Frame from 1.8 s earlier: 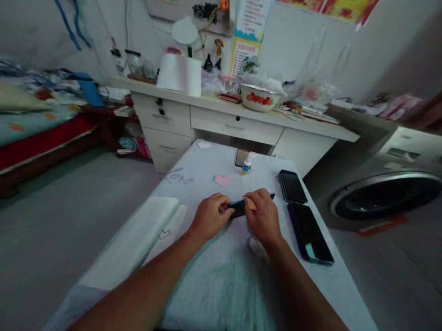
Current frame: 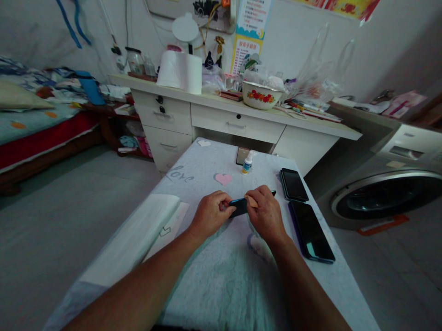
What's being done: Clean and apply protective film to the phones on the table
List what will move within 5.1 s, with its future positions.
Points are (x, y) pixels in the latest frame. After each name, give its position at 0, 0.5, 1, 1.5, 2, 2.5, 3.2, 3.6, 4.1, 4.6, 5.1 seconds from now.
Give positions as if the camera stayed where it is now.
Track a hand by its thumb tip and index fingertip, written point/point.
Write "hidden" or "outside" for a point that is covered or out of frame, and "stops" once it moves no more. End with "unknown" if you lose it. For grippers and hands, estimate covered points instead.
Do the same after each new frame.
blue-edged smartphone: (244, 205) (252, 204) (244, 205) (253, 204) (248, 205) (249, 205) (252, 205) (256, 204) (246, 207) (252, 205) (256, 204)
small orange cleaning cloth: (251, 202) (239, 208) (253, 203) (240, 209) (263, 198) (266, 196) (241, 209) (236, 213) (255, 202) (245, 207) (237, 212)
right hand: (249, 200)/(243, 198) (238, 207)/(231, 203) (251, 201)/(244, 199) (238, 207)/(231, 204) (261, 196)/(255, 195) (265, 195)/(259, 194) (240, 207)/(233, 205) (234, 211)/(227, 206) (254, 200)/(248, 200) (244, 204)/(237, 204) (235, 208)/(227, 204)

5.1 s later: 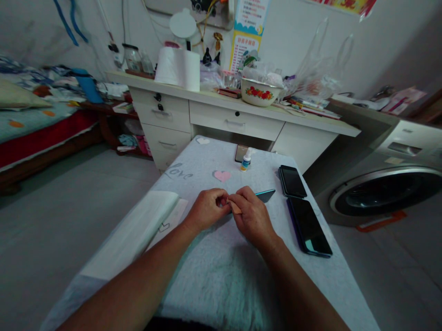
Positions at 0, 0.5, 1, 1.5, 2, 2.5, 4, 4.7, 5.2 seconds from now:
blue-edged smartphone: (253, 200) (244, 201) (245, 199) (241, 199) (246, 200) stops
small orange cleaning cloth: (235, 208) (246, 200) (257, 193) (246, 199) (241, 201) (243, 201) (242, 201) (240, 201) (255, 194)
right hand: (232, 204)/(225, 200) (245, 196)/(239, 197) (255, 190)/(250, 189) (244, 194)/(238, 194) (240, 197)/(234, 198) (242, 197)/(236, 197) (242, 198)/(235, 196) (241, 200)/(233, 199) (255, 193)/(248, 190)

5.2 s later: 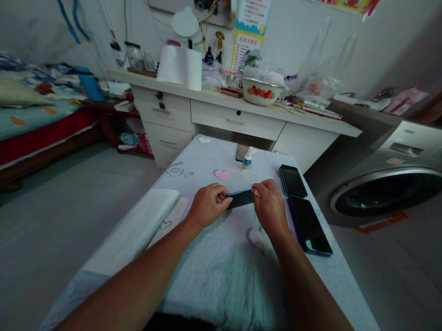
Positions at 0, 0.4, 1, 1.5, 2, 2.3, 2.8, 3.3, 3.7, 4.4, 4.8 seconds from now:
small orange cleaning cloth: (256, 192) (251, 195) (237, 202) (244, 199) (248, 196) (238, 202) (235, 204) (251, 197) (240, 201) (249, 197) (267, 190)
right hand: (256, 191)/(250, 188) (252, 194)/(245, 190) (238, 199)/(230, 198) (246, 196)/(238, 195) (251, 194)/(242, 191) (239, 199)/(230, 197) (236, 200)/(227, 198) (252, 195)/(244, 192) (241, 198)/(233, 197) (249, 195)/(242, 192) (267, 190)/(260, 189)

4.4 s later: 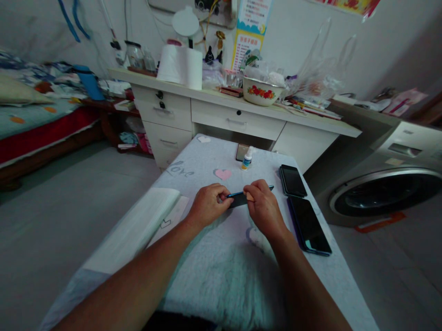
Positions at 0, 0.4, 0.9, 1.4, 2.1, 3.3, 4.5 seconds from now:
small orange cleaning cloth: (249, 197) (267, 190) (274, 187) (263, 191) (239, 201) (266, 190) (243, 198)
right hand: (249, 195)/(242, 192) (267, 189)/(260, 188) (275, 188)/(268, 185) (263, 190)/(256, 187) (240, 199)/(231, 195) (267, 189)/(260, 188) (246, 199)/(236, 192)

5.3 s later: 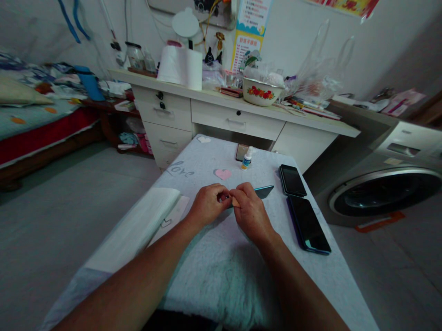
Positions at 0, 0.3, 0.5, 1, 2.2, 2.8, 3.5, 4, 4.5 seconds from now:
small orange cleaning cloth: (235, 201) (244, 198) (245, 197) (245, 197) (239, 198) (247, 195) (272, 187) (277, 186) (279, 186)
right hand: (235, 200)/(226, 196) (244, 196)/(236, 193) (246, 196)/(238, 192) (246, 196)/(238, 192) (241, 198)/(232, 192) (247, 196)/(239, 191) (272, 187)/(265, 186) (274, 184)/(270, 183) (274, 183)/(271, 184)

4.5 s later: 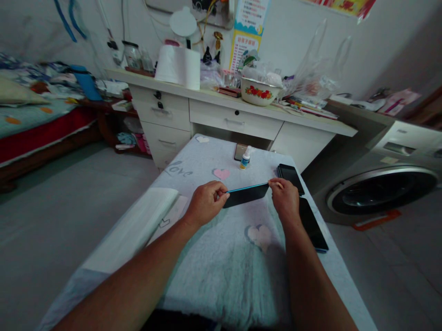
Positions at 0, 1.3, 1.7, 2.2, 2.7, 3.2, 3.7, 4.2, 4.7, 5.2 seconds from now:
small orange cleaning cloth: (277, 186) (267, 190) (268, 191) (268, 192) (266, 194) (269, 189) (271, 187) (273, 185) (260, 188) (255, 189)

